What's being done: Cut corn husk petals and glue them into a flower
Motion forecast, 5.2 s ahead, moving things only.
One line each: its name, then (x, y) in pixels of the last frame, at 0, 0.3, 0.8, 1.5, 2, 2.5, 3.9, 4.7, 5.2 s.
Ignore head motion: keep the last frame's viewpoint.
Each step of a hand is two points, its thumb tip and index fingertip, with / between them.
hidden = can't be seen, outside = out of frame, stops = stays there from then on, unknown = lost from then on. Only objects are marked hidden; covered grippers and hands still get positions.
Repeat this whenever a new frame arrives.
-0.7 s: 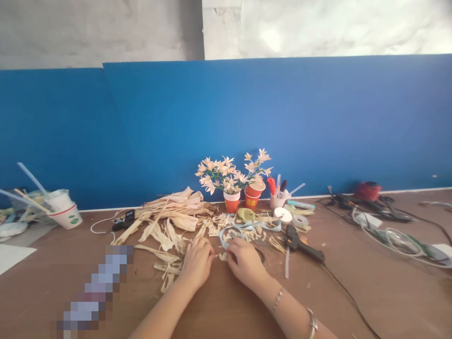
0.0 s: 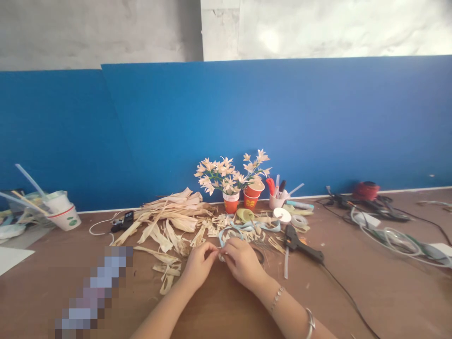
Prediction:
left hand: (216, 251)/(218, 256) (216, 252)/(218, 254) (216, 254)/(218, 261) (213, 252)/(215, 260) (202, 245)/(205, 250) (203, 248)/(208, 250) (209, 250)/(213, 250) (214, 250)/(215, 257) (209, 252)/(216, 253)
right hand: (227, 254)/(221, 257) (227, 254)/(221, 257) (227, 254)/(222, 255) (230, 252)/(226, 251) (232, 250)/(228, 254) (231, 252)/(224, 252) (229, 252)/(226, 255) (233, 235)/(229, 239) (227, 232)/(225, 234)

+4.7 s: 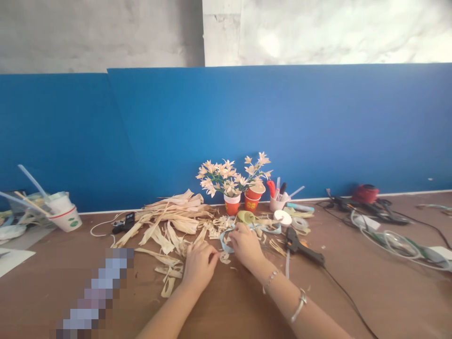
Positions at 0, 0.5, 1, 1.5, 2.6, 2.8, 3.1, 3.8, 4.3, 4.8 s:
left hand: (215, 253)/(216, 259) (210, 254)/(217, 255) (215, 251)/(218, 256) (213, 254)/(216, 261) (188, 233)/(187, 246) (186, 251)/(186, 250) (184, 255)/(185, 258) (186, 230)/(184, 235) (186, 230)/(185, 235) (194, 238)/(194, 242)
right hand: (234, 238)/(230, 241) (228, 234)/(226, 236) (222, 248)/(219, 247) (226, 252)/(226, 257) (230, 247)/(226, 250) (230, 247)/(226, 251) (229, 248)/(226, 252) (230, 250)/(224, 251) stops

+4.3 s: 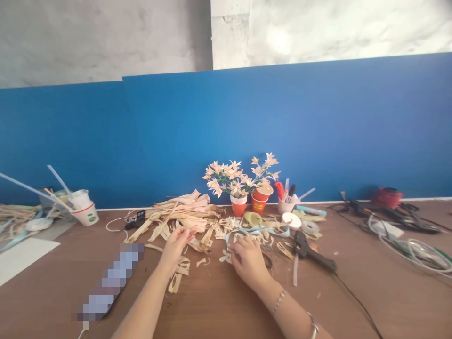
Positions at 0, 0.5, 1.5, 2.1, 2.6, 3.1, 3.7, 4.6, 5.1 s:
pale green husk roll: (252, 219) (252, 219) (250, 216) (268, 199) (213, 234) (213, 228) (225, 217) (195, 234) (195, 234)
left hand: (192, 228)/(191, 233) (201, 236)/(200, 241) (212, 246)/(213, 250) (212, 242)/(215, 240) (208, 239)/(209, 245) (198, 238)/(199, 241) (165, 224)/(166, 223) (220, 247)/(220, 254) (221, 243)/(221, 251)
right hand: (235, 251)/(230, 253) (234, 252)/(229, 253) (254, 213)/(253, 218) (278, 205)/(278, 206) (221, 241)/(225, 247) (211, 232)/(214, 242) (224, 222)/(221, 225) (213, 235)/(217, 239) (218, 229)/(221, 233)

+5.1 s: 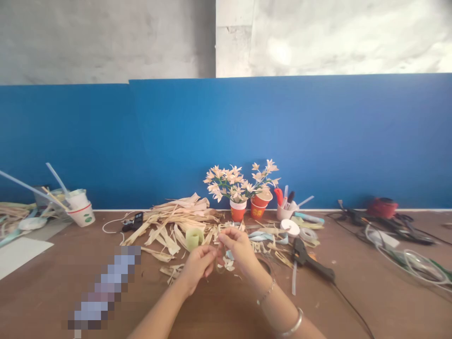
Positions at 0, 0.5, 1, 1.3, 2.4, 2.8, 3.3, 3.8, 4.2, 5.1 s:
thin corn husk strip: (218, 250) (219, 238) (240, 213) (223, 219) (228, 256) (232, 254) (229, 253) (229, 253) (228, 253) (224, 248)
left hand: (220, 249)/(220, 257) (215, 243)/(214, 250) (186, 234)/(187, 233) (187, 229)/(186, 232) (225, 259)/(229, 264) (227, 261)/(233, 261) (224, 256)/(227, 256) (228, 257)/(230, 259) (228, 254)/(224, 260) (218, 242)/(216, 258)
right hand: (217, 234)/(220, 238) (232, 223)/(232, 227) (276, 205)/(277, 205) (254, 212)/(254, 214) (232, 256)/(229, 262) (231, 258)/(234, 266) (228, 256)/(231, 263) (229, 251)/(231, 258) (231, 255)/(230, 260) (235, 257)/(229, 252)

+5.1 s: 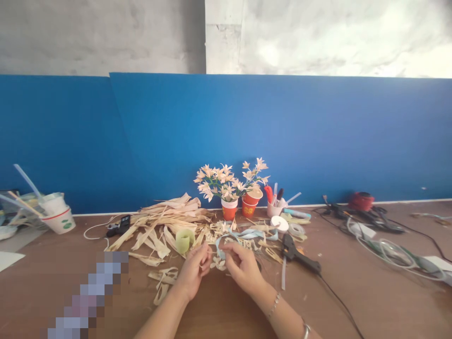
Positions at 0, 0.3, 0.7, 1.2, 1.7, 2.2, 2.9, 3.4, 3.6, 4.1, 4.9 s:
thin corn husk strip: (215, 248) (215, 246) (218, 247) (223, 249) (218, 250) (219, 254) (218, 261) (224, 260) (224, 258) (222, 261) (221, 262)
left hand: (209, 243)/(207, 258) (206, 241)/(201, 259) (209, 244)/(205, 260) (221, 256)/(223, 254) (216, 247)/(217, 252) (221, 250)/(219, 261) (222, 251)/(222, 263) (226, 255)/(222, 264) (227, 255)/(223, 264) (226, 255)/(224, 264) (227, 256)/(227, 265)
right hand: (227, 256)/(220, 252) (228, 247)/(225, 253) (229, 243)/(229, 249) (226, 246)/(226, 254) (220, 251)/(222, 261) (220, 254)/(216, 251) (223, 252)/(220, 255) (227, 248)/(227, 258) (226, 247)/(228, 259) (223, 249)/(229, 260) (222, 253)/(226, 260)

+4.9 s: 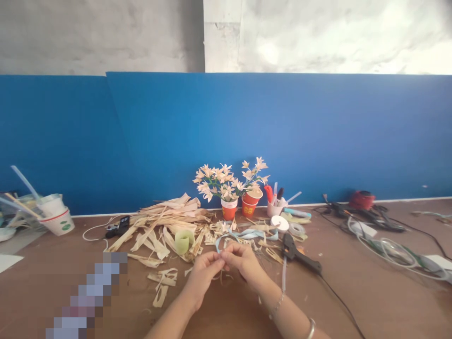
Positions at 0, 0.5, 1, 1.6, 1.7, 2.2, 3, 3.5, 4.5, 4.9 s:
black hot glue gun: (292, 251) (292, 251) (292, 251) (292, 251) (292, 251) (292, 251) (296, 232) (246, 246) (253, 245) (243, 254)
thin corn husk strip: (221, 263) (220, 263) (221, 264) (223, 259) (223, 259) (222, 260) (218, 252) (213, 249) stops
left hand: (227, 257)/(227, 266) (228, 257)/(227, 265) (231, 260)/(229, 265) (226, 259)/(227, 267) (226, 259)/(228, 267) (224, 258)/(224, 264) (220, 253)/(220, 258) (216, 247)/(216, 256) unknown
right hand: (222, 254)/(226, 261) (222, 252)/(225, 257) (219, 252)/(231, 258) (222, 249)/(229, 260) (222, 248)/(231, 258) (226, 251)/(227, 244) (296, 240)/(298, 237) (236, 253)/(242, 261) (242, 249)/(248, 258) (233, 260)/(232, 259)

